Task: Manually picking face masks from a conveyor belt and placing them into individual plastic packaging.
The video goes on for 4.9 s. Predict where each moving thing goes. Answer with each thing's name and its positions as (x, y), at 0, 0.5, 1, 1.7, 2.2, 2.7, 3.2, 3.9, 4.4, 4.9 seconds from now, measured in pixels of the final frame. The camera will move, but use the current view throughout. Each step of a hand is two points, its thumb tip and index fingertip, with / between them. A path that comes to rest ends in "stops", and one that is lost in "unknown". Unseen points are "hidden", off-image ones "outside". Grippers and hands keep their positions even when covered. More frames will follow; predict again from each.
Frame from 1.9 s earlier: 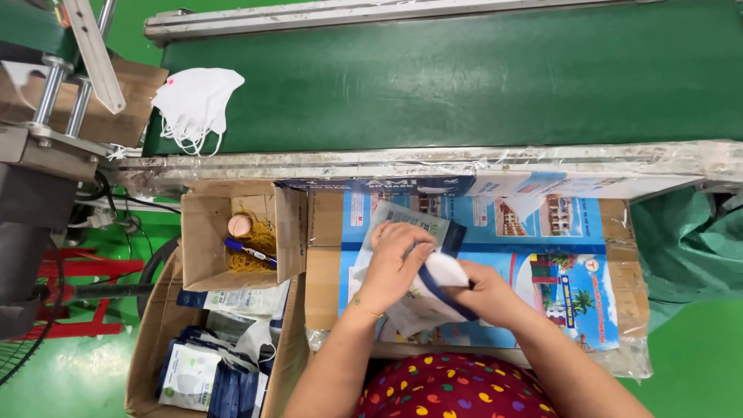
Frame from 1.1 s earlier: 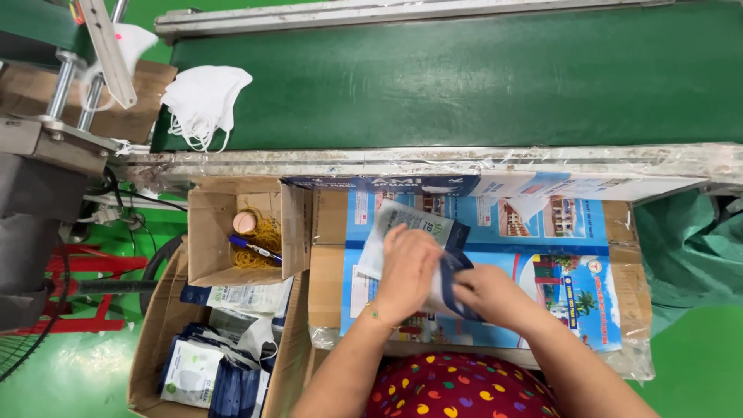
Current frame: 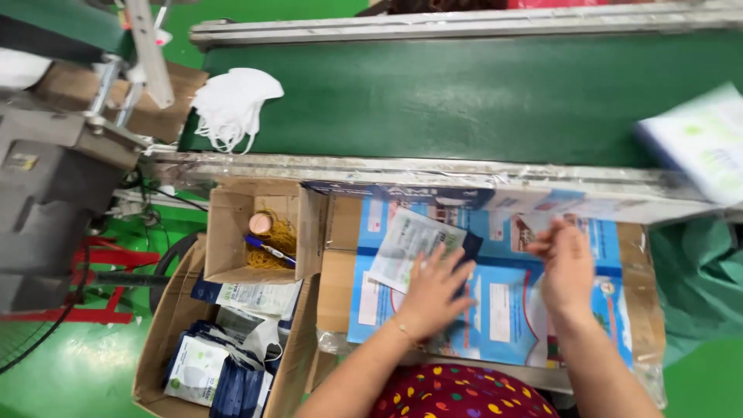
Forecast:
white and navy mask pouch: (420, 250) (363, 240) (368, 245) (368, 245) (368, 245) (368, 245) (368, 245) (367, 240) (392, 244) (429, 280)
stack of white face masks: (234, 104) (234, 104) (234, 104) (388, 177) (457, 276) (459, 266) (452, 273) (489, 248) (432, 279) (460, 280)
left hand: (464, 294)/(465, 261) (384, 253)/(372, 231) (352, 171)/(329, 138) (364, 203)/(374, 181) (442, 297)/(436, 242) (438, 281)/(449, 241) (443, 282)/(451, 242) (402, 249)/(397, 236) (437, 284)/(428, 270) (437, 261)/(429, 242)
right hand: (569, 233)/(557, 225) (488, 264)/(489, 258) (494, 265)/(496, 258) (489, 260)/(485, 242) (462, 290)/(483, 236) (463, 286)/(481, 233) (452, 292)/(456, 260) (492, 270)/(488, 255) (448, 280)/(450, 260) (457, 293)/(448, 282)

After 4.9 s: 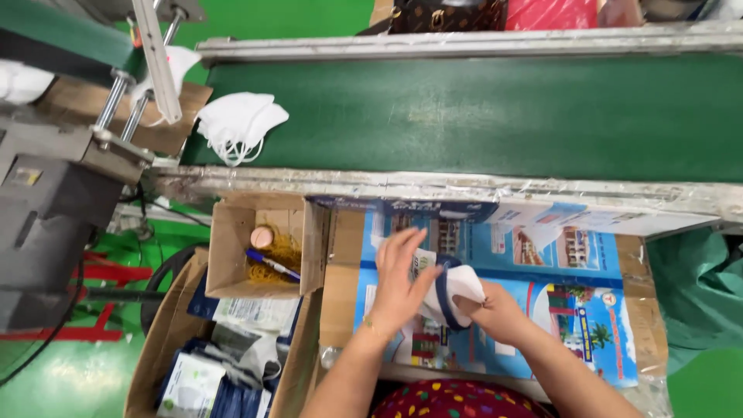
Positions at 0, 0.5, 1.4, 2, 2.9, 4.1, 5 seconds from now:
white and navy mask pouch: (430, 288) (420, 281) (500, 225) hidden hidden hidden hidden
bundle of empty mask pouches: (248, 313) (248, 313) (248, 313) (258, 297) (202, 346) (305, 257) (368, 241)
left hand: (438, 268)/(429, 250) (433, 264)/(432, 262) (295, 323)/(287, 314) (257, 322)/(254, 322) (197, 372)/(198, 358) (280, 261)/(283, 242) (423, 294)/(440, 264)
right hand: (457, 302)/(447, 291) (455, 305)/(452, 279) (514, 256)/(508, 249) (460, 276)/(456, 265) (453, 274)/(451, 264) (452, 341)/(448, 336) (469, 306)/(472, 303)

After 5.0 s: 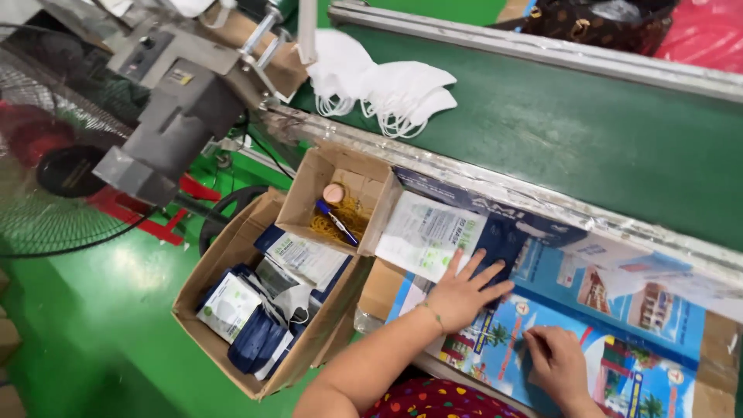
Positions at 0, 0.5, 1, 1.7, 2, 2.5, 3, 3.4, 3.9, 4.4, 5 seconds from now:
stack of white face masks: (409, 95) (409, 95) (409, 95) (497, 157) (552, 285) (540, 318) (539, 346) (649, 403) (523, 346) (543, 319) (511, 331)
white and navy mask pouch: hidden hidden hidden hidden hidden hidden hidden (506, 241) (527, 240) (601, 262) (579, 314)
left hand: (486, 311)/(514, 288) (460, 304)/(466, 298) (385, 148)/(377, 121) (469, 171)/(479, 154) (521, 301)/(532, 250) (511, 319)/(549, 289) (513, 328)/(558, 318) (474, 281)/(476, 254) (490, 279)/(476, 278) (508, 309)/(501, 306) (511, 302)/(509, 299)
right hand: (526, 340)/(529, 338) (521, 336)/(519, 326) (544, 322)/(548, 313) (562, 316)/(551, 296) (562, 324)/(574, 300) (524, 339)/(543, 309) (523, 347)/(528, 323) (602, 365)/(594, 348) (533, 361)/(535, 337) (533, 309)/(539, 305) (509, 352)/(508, 329)

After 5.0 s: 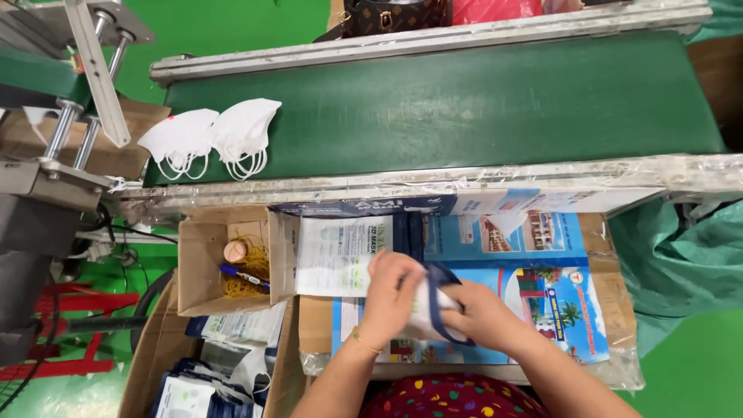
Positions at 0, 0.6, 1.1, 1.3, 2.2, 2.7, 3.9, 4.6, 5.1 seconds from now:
white and navy mask pouch: (425, 304) (410, 305) (432, 315) (422, 316) (651, 73) stops
stack of white face masks: (245, 131) (245, 131) (245, 131) (245, 131) (284, 108) (466, 275) (640, 373) (436, 291) (461, 279)
white and navy mask pouch: hidden hidden hidden hidden hidden hidden (361, 253) (400, 250) (417, 275)
left hand: (425, 281)/(423, 279) (413, 286)/(404, 273) (428, 301)/(428, 293) (417, 292)/(413, 291) (290, 143)/(284, 120) (449, 302)/(449, 237) (408, 261)/(408, 238) (428, 288)/(418, 277) (432, 276)/(428, 269)
right hand: (449, 322)/(442, 300) (455, 315)/(448, 305) (444, 301)/(438, 294) (448, 302)/(453, 300) (492, 272)/(482, 259) (471, 293)/(474, 260) (517, 300)/(509, 293) (441, 291)/(442, 277) (454, 299)/(445, 294)

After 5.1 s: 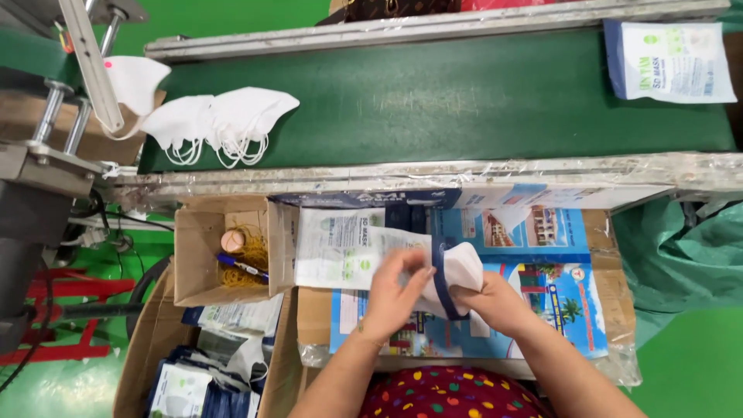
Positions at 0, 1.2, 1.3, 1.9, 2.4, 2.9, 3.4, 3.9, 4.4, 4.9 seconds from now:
white and navy mask pouch: (416, 269) (444, 244) (513, 169) (655, 68) stops
stack of white face masks: (250, 118) (250, 118) (250, 118) (316, 121) (475, 260) (480, 261) (488, 301) (464, 266) (461, 274) (454, 295)
white and navy mask pouch: hidden hidden hidden hidden hidden hidden (359, 247) (356, 246) (404, 246) (431, 297)
left hand: (431, 270)/(426, 263) (387, 229)/(383, 218) (349, 185)/(337, 158) (323, 158)/(321, 159) (454, 293)/(455, 228) (461, 288)/(473, 235) (403, 253)/(408, 237) (386, 241)/(378, 240) (428, 284)/(419, 277) (430, 272)/(427, 263)
right hand: (452, 293)/(444, 287) (501, 256)/(497, 261) (533, 230)/(520, 232) (500, 258)/(489, 240) (474, 283)/(478, 259) (463, 287)/(473, 255) (502, 305)/(491, 291) (487, 289)/(476, 265) (456, 272)/(462, 263) (451, 312)/(442, 296)

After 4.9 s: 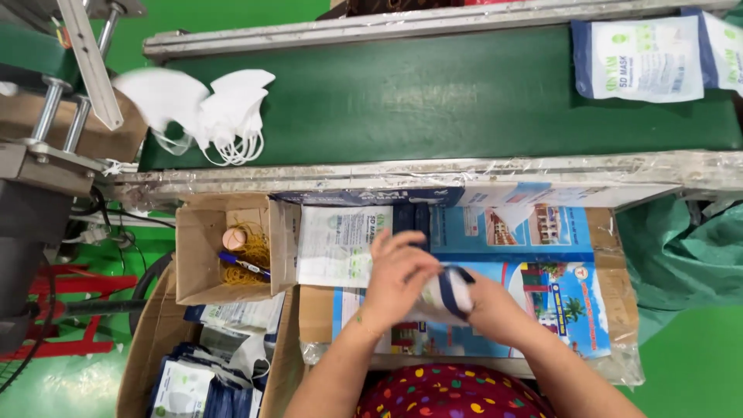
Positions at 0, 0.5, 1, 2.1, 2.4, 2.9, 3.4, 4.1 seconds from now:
white and navy mask pouch: (434, 293) (429, 311) (502, 199) (593, 67) stops
stack of white face masks: (234, 113) (234, 113) (234, 113) (479, 256) (486, 273) (496, 267) (650, 334) (451, 270)
white and navy mask pouch: hidden hidden hidden hidden hidden hidden (356, 244) (402, 238)
left hand: (433, 268)/(431, 258) (436, 281)/(436, 276) (368, 196)/(357, 173) (450, 279)/(448, 219) (455, 280)/(472, 244) (472, 286)/(489, 240) (400, 253)/(393, 231) (433, 274)/(423, 270)
right hand: (454, 308)/(445, 292) (457, 295)/(451, 269) (531, 239)/(511, 235) (483, 280)/(505, 240) (476, 282)/(502, 240) (471, 288)/(483, 254) (558, 286)/(547, 275) (453, 269)/(458, 259)

